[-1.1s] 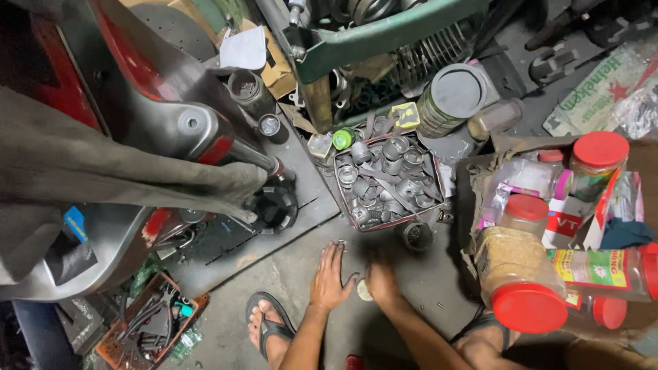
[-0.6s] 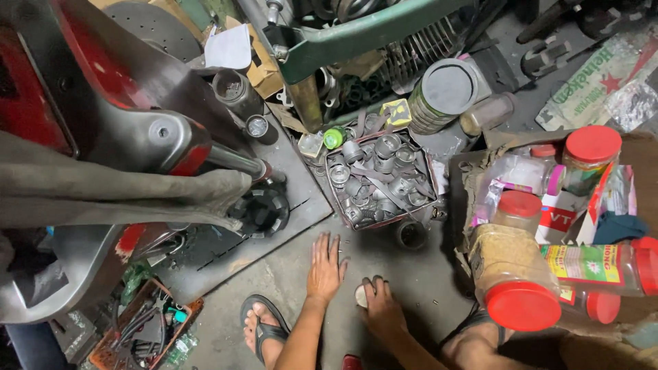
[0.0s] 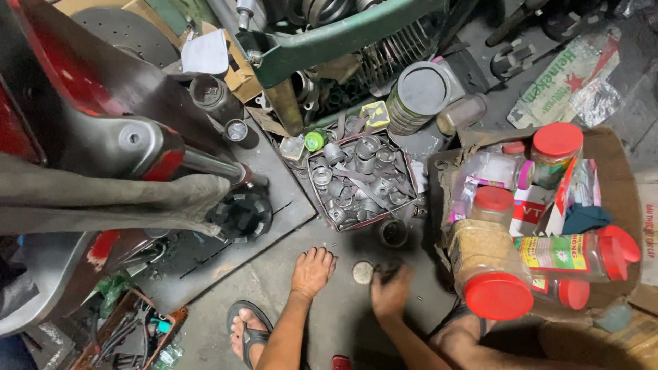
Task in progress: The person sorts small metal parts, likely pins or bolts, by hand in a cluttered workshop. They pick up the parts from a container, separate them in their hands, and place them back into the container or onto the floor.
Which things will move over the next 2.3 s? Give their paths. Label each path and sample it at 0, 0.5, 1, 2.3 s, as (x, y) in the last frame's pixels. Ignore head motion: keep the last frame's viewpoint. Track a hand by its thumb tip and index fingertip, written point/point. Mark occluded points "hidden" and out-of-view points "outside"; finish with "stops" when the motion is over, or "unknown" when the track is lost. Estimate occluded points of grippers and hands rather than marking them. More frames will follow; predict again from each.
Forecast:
small dark jar: (394, 233) (388, 237) (353, 269) (386, 243)
handful of small metal pins: hidden (327, 265) (315, 273) (323, 277)
left hand: (334, 261)/(328, 259) (323, 251)/(318, 264) (305, 248)/(308, 262) (318, 268)/(292, 250)
right hand: (376, 274)/(400, 265) (373, 248)/(393, 223) (348, 285)/(360, 252) (372, 255)/(395, 230)

